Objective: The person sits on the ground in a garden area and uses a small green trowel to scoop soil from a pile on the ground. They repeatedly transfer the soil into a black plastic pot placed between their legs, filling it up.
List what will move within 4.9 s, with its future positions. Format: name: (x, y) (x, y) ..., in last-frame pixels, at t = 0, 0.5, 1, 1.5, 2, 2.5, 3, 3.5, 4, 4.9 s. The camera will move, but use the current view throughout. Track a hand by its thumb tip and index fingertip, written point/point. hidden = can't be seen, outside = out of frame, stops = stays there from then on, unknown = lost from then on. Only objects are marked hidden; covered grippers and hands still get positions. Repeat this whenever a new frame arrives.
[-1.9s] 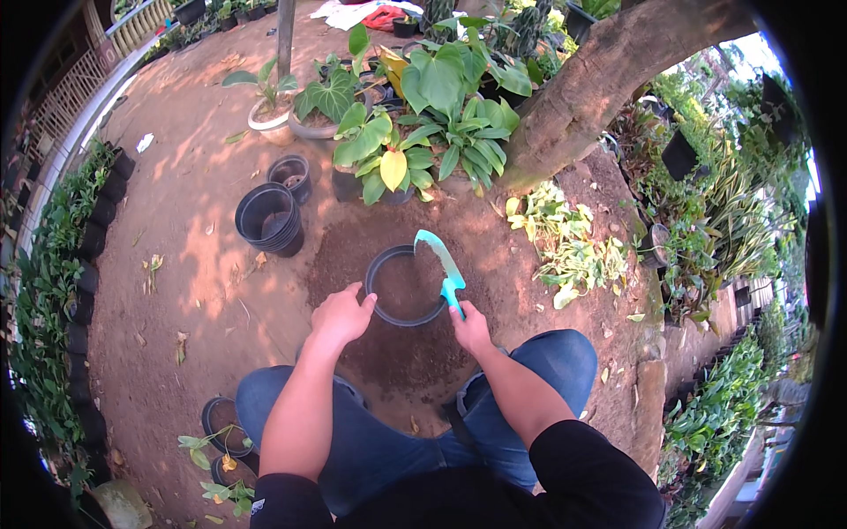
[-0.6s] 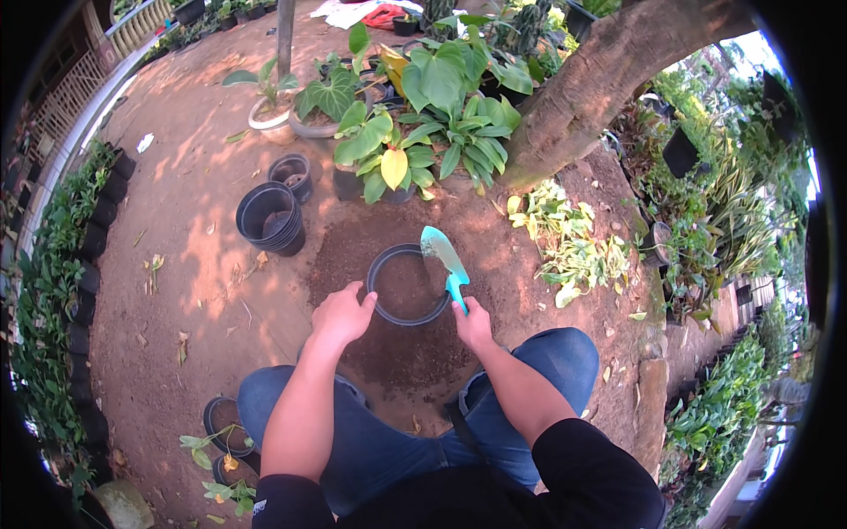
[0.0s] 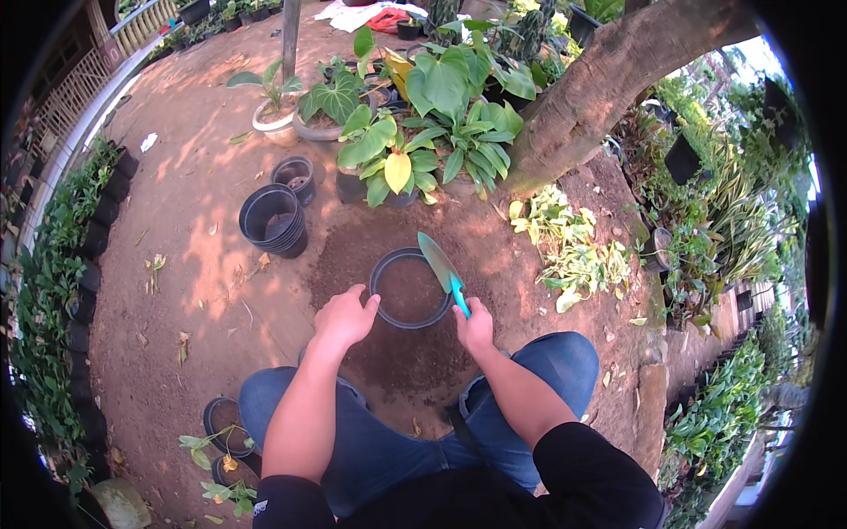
turquoise garden trowel: (445, 271) (459, 300) (469, 302) (469, 288) (437, 281) (422, 286) (430, 278) (425, 283) (419, 287) (412, 291)
left hand: (376, 298)/(360, 288) (377, 319)/(356, 299) (380, 318)/(380, 311) (383, 315)/(382, 311) (382, 307)/(370, 295) (382, 301)/(367, 302) (383, 303)/(364, 303) (383, 307)/(364, 300) stops
right hand: (456, 307)/(465, 307) (468, 304)/(456, 319) (475, 305)/(465, 317) (474, 298)/(468, 308) (465, 308)/(467, 307) (449, 309)/(452, 309) (458, 300)/(460, 302) (451, 305)/(453, 312) (443, 311)/(447, 307) (430, 318)/(435, 316)

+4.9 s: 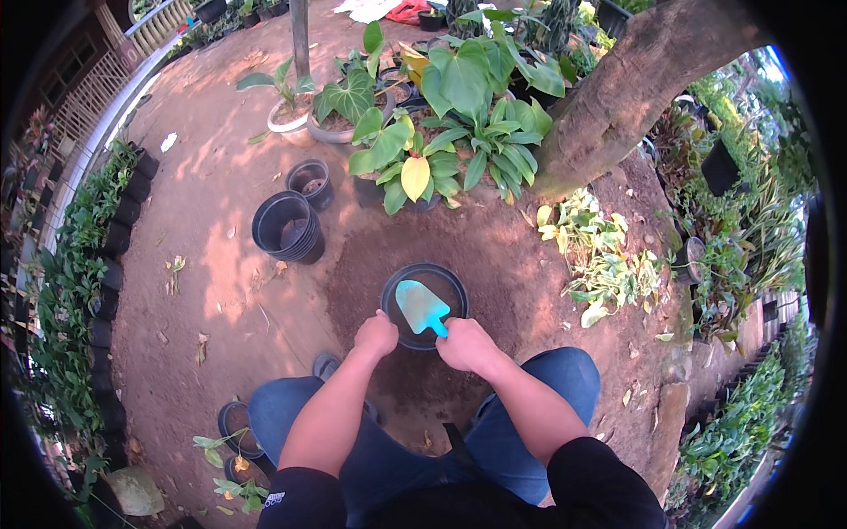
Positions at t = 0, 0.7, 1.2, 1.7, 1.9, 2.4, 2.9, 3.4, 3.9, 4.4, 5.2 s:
turquoise garden trowel: (426, 309) (425, 312) (417, 324) (418, 329) (420, 328) (423, 312) (433, 302) (445, 299) (448, 299) (437, 302) (441, 301)
left hand: (393, 323)/(378, 314) (386, 322)/(378, 316) (383, 322)/(379, 314) (381, 323)/(378, 316) (382, 320)/(379, 319) (384, 326)/(378, 311) (387, 323)/(380, 311) (387, 311)/(378, 308) (387, 325)/(387, 322) (378, 314)/(375, 313) (385, 324)/(382, 317)
right hand: (444, 339)/(450, 336) (445, 342)/(451, 335) (439, 357)/(447, 349) (443, 358)/(449, 353) (444, 356)/(449, 351) (451, 335)/(452, 325) (461, 325)/(460, 312) (468, 318)/(469, 308) (473, 316)/(473, 311) (459, 322)/(461, 315) (465, 320)/(464, 312)

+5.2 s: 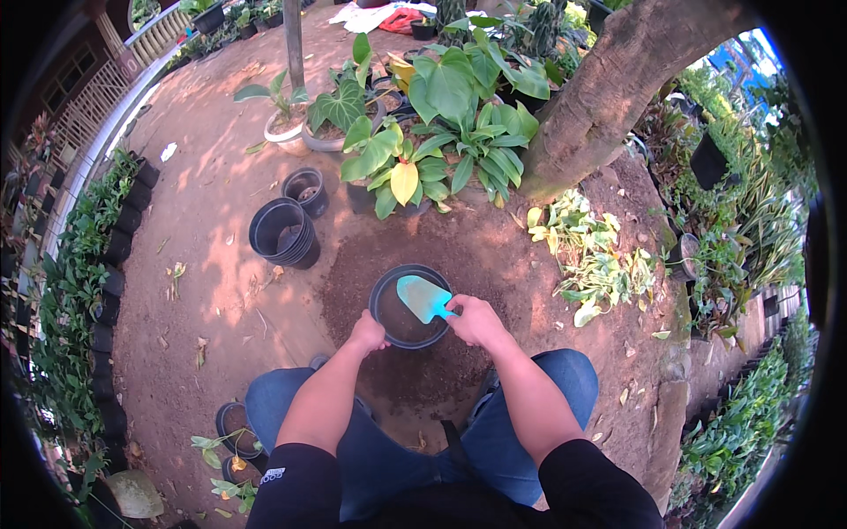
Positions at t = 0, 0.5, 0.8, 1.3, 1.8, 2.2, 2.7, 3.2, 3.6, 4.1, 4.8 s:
left hand: (376, 325)/(375, 319) (376, 314)/(374, 319) (378, 323)/(385, 325) (377, 321)/(372, 318) (379, 321)/(373, 311) (378, 317)/(371, 307) (385, 329)/(373, 308) (395, 321)/(382, 311) (381, 312)/(372, 308) (377, 317)/(368, 306) (374, 317)/(366, 312)
right hand: (452, 319)/(452, 311) (457, 317)/(457, 312) (442, 325)/(445, 315) (438, 332)/(440, 319) (442, 326)/(443, 314) (451, 320)/(451, 311) (455, 317)/(457, 309) (443, 321)/(449, 314) (437, 328)/(442, 319) (445, 326)/(448, 318) (451, 320)/(456, 315)

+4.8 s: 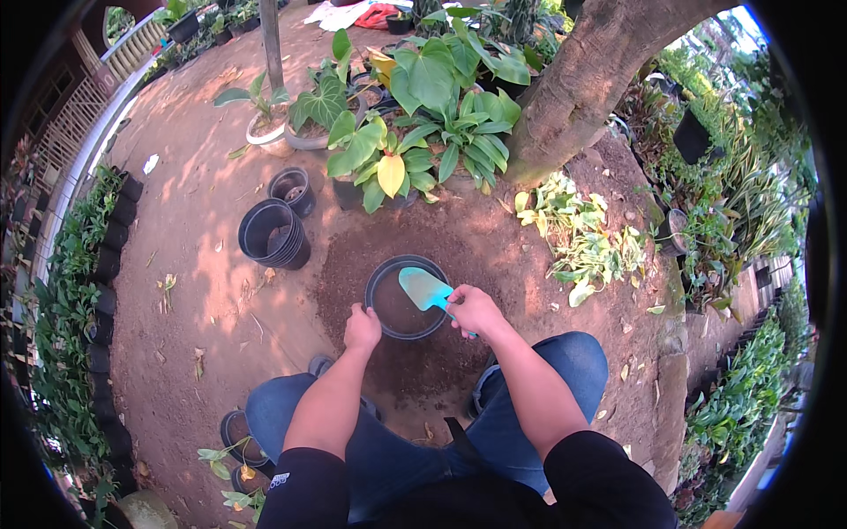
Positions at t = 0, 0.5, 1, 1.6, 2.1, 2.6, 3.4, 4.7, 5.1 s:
left hand: (369, 312)/(361, 308) (377, 316)/(371, 311) (376, 314)/(371, 316) (374, 316)/(373, 314) (377, 319)/(375, 320) (373, 313)/(371, 312) (372, 310)/(371, 299) (376, 313)/(373, 308) (376, 316)/(373, 311)

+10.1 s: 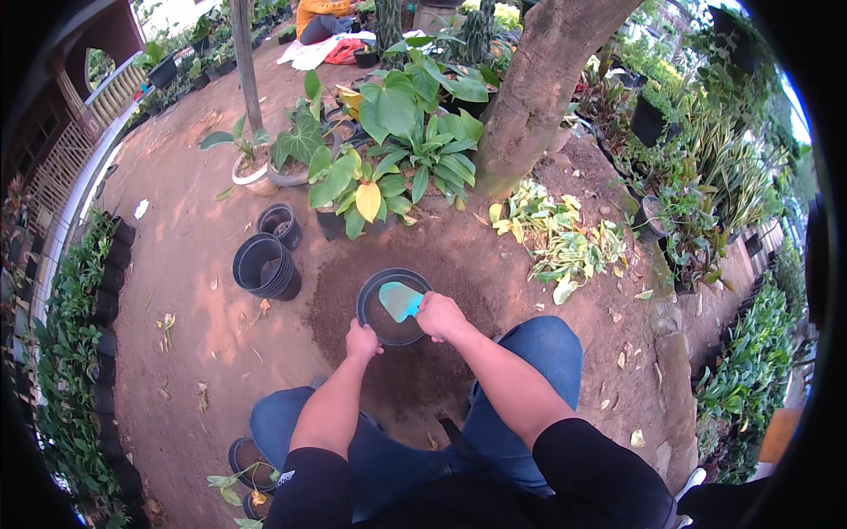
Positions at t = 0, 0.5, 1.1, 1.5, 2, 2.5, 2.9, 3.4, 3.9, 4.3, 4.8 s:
turquoise garden trowel: (406, 303) (422, 276) (456, 250) (471, 206) (474, 261) (466, 284) (453, 290) (453, 305) (476, 272) (456, 269) (434, 300)
left hand: (366, 324)/(363, 322) (340, 309)/(321, 303) (277, 362)/(268, 350) (292, 370)/(294, 360) (312, 368)/(313, 355) (319, 353)/(321, 347) (317, 360)/(318, 354) (315, 359)/(316, 348) (311, 349)/(311, 337) (302, 297)/(300, 282) (317, 299)/(315, 288)
right hand: (424, 315)/(426, 310) (443, 290)/(444, 288) (463, 250)/(453, 258) (471, 233)/(470, 235) (488, 277)/(497, 279) (477, 299)/(483, 304) (465, 308)/(470, 312) (464, 318)/(469, 320) (493, 289)/(497, 291) (478, 284)/(485, 286) (454, 310)/(463, 313)

